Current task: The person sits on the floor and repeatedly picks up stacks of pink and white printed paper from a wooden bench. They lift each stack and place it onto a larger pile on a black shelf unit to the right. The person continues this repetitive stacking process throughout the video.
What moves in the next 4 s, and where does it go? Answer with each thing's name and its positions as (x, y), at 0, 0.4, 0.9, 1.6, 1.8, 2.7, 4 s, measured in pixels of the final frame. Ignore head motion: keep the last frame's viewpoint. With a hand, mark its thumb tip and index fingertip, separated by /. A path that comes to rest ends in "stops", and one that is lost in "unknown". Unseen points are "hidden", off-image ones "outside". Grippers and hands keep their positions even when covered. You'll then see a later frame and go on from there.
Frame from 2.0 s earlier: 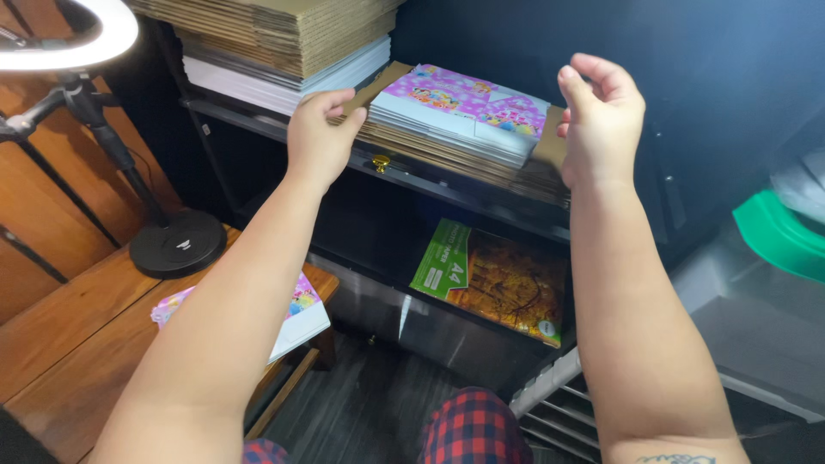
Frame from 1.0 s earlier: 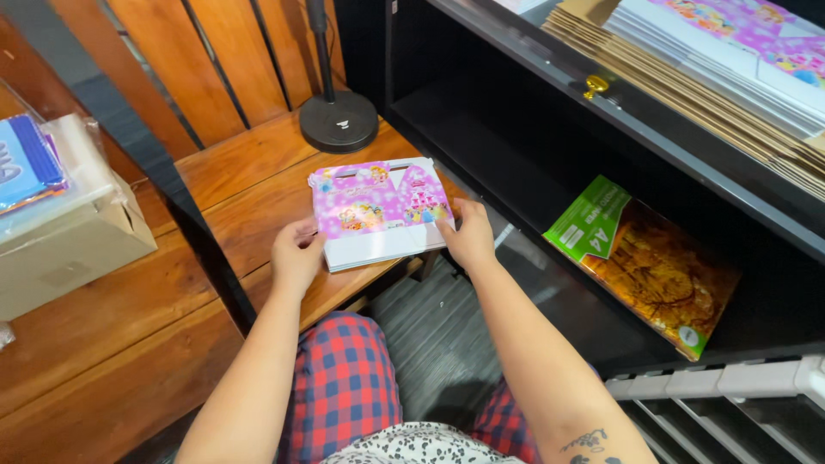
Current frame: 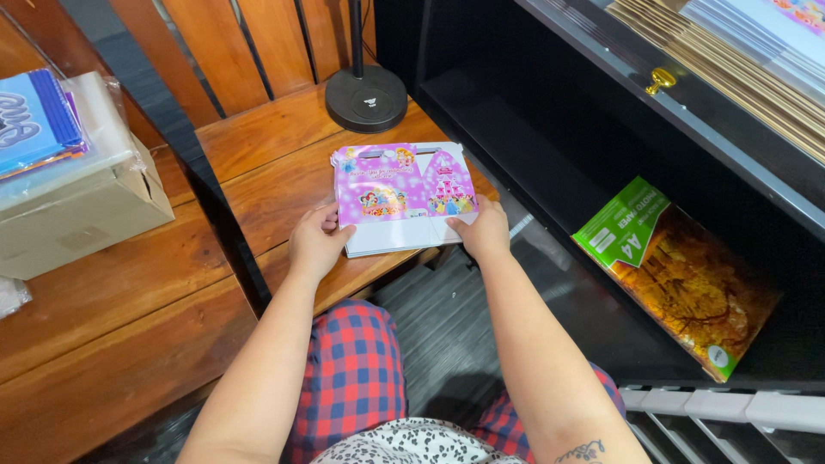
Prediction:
flat pink princess gift box: (405, 197) (405, 197) (403, 198) (400, 192) (402, 193) (406, 173) outside
left hand: (354, 231)/(337, 207) (355, 230)/(338, 205) (348, 223)/(337, 207) (349, 208)/(340, 197) (354, 214)/(343, 203) (334, 201)/(324, 177) outside
right hand: (449, 222)/(477, 197) (447, 221)/(475, 200) (451, 219)/(476, 202) (452, 219)/(470, 201) (455, 215)/(472, 199) (486, 202)/(484, 195) outside

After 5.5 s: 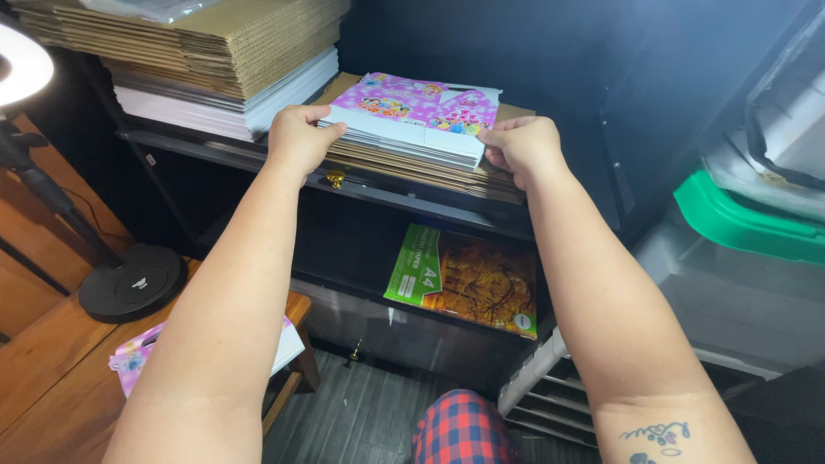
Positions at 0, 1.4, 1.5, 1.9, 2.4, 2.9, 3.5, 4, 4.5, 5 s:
flat pink princess gift box: (412, 111) (328, 127) stops
flat pink princess gift box: (200, 351) (200, 351) (200, 351) (66, 411) (46, 417) (44, 418) (40, 421) (36, 424) (41, 417) (30, 421)
left hand: (343, 129)/(327, 110) (155, 386)/(139, 379) (148, 401)/(133, 396) (158, 407)/(132, 401) (155, 410)/(116, 403) (155, 411)/(120, 403) (159, 411)/(124, 406) (157, 413)/(125, 407) (152, 413)/(123, 404) (126, 417)/(112, 402)
right hand: (478, 132)/(489, 134) (298, 278)/(298, 265) (279, 305)/(280, 290) (253, 341)/(262, 310) (249, 356)/(276, 307) (248, 357)/(277, 308) (246, 359)/(273, 318) (246, 359)/(273, 319) (262, 330)/(269, 307) (270, 329)/(265, 314)

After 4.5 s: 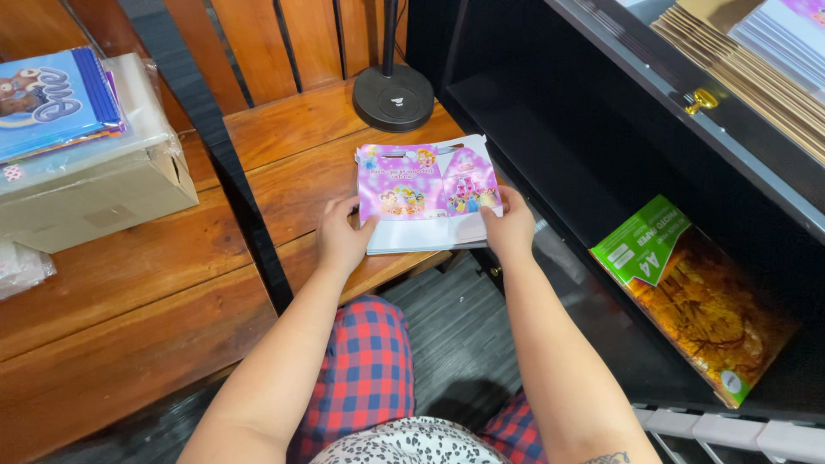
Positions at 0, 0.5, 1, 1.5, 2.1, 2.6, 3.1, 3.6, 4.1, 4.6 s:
flat pink princess gift box: (428, 193) (424, 193) (422, 190) (427, 158) (710, 92) outside outside outside outside outside
left hand: (377, 219)/(361, 198) (361, 209)/(357, 191) (361, 207)/(357, 189) (341, 173)/(336, 154) (537, 121)/(515, 48) outside outside outside outside (822, 41)/(791, 1)
right hand: (482, 208)/(497, 191) (489, 211)/(490, 195) (489, 209)/(493, 199) (515, 193)/(517, 180) outside outside outside outside outside outside

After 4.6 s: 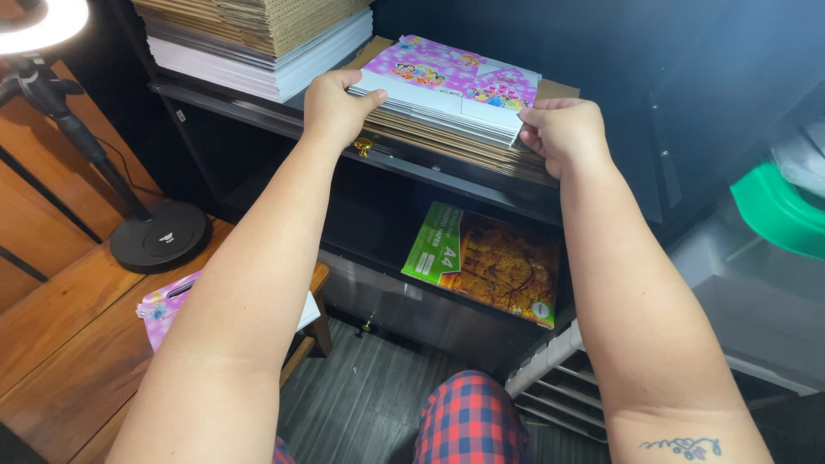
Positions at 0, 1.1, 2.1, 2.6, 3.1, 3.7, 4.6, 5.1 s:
left hand: (386, 93)/(361, 74) (287, 175)/(281, 151) outside outside outside outside outside (114, 446)/(121, 442)
right hand: (520, 109)/(529, 107) (497, 93)/(500, 94) (213, 422)/(211, 422) outside outside outside outside (270, 333)/(268, 328)

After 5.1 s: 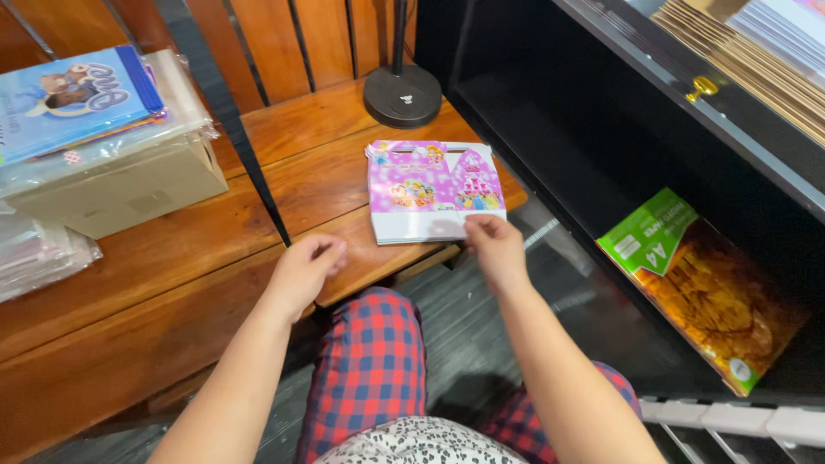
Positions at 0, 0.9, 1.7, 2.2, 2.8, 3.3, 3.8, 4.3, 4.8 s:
flat pink princess gift box: (434, 191) (432, 188) (442, 185) (455, 159) (660, 62) outside outside outside outside
left hand: (344, 246)/(344, 245) (394, 211)/(383, 197) (383, 207)/(375, 187) (366, 188)/(360, 160) (533, 99)/(514, 46) outside outside outside (794, 10)/outside
right hand: (467, 226)/(466, 220) (496, 215)/(500, 205) (503, 208)/(507, 198) (549, 202)/(554, 183) (816, 172)/outside outside outside outside outside

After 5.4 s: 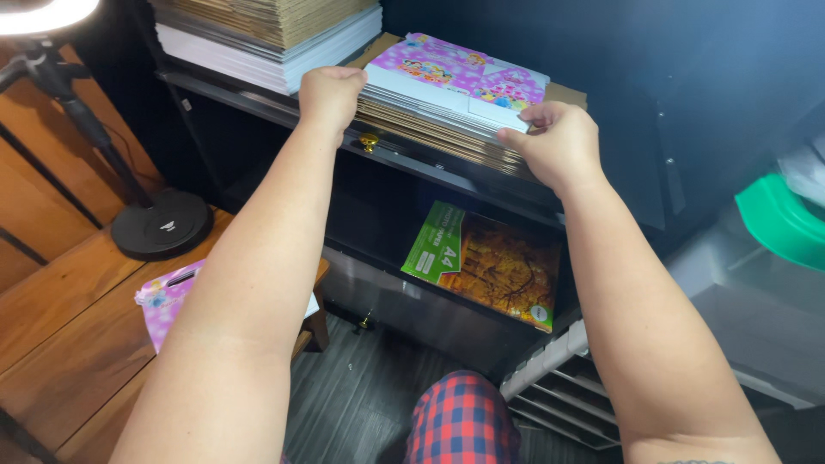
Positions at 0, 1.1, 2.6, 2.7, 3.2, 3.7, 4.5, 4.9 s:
flat pink princess gift box: (174, 299) (174, 299) outside outside outside outside (335, 109) (452, 50)
left hand: (365, 73)/(364, 72) (150, 368)/(140, 362) (167, 367)/(158, 358) (160, 367)/(155, 359) (153, 370)/(139, 358) (85, 368)/(71, 344) (213, 177)/(210, 131) (355, 84)/(336, 29)
right hand: (500, 132)/(523, 119) (311, 292)/(312, 283) (295, 297)/(299, 286) (292, 298)/(298, 287) (290, 302)/(293, 285) (285, 288)/(289, 264) (470, 158)/(475, 133) (563, 116)/(567, 93)

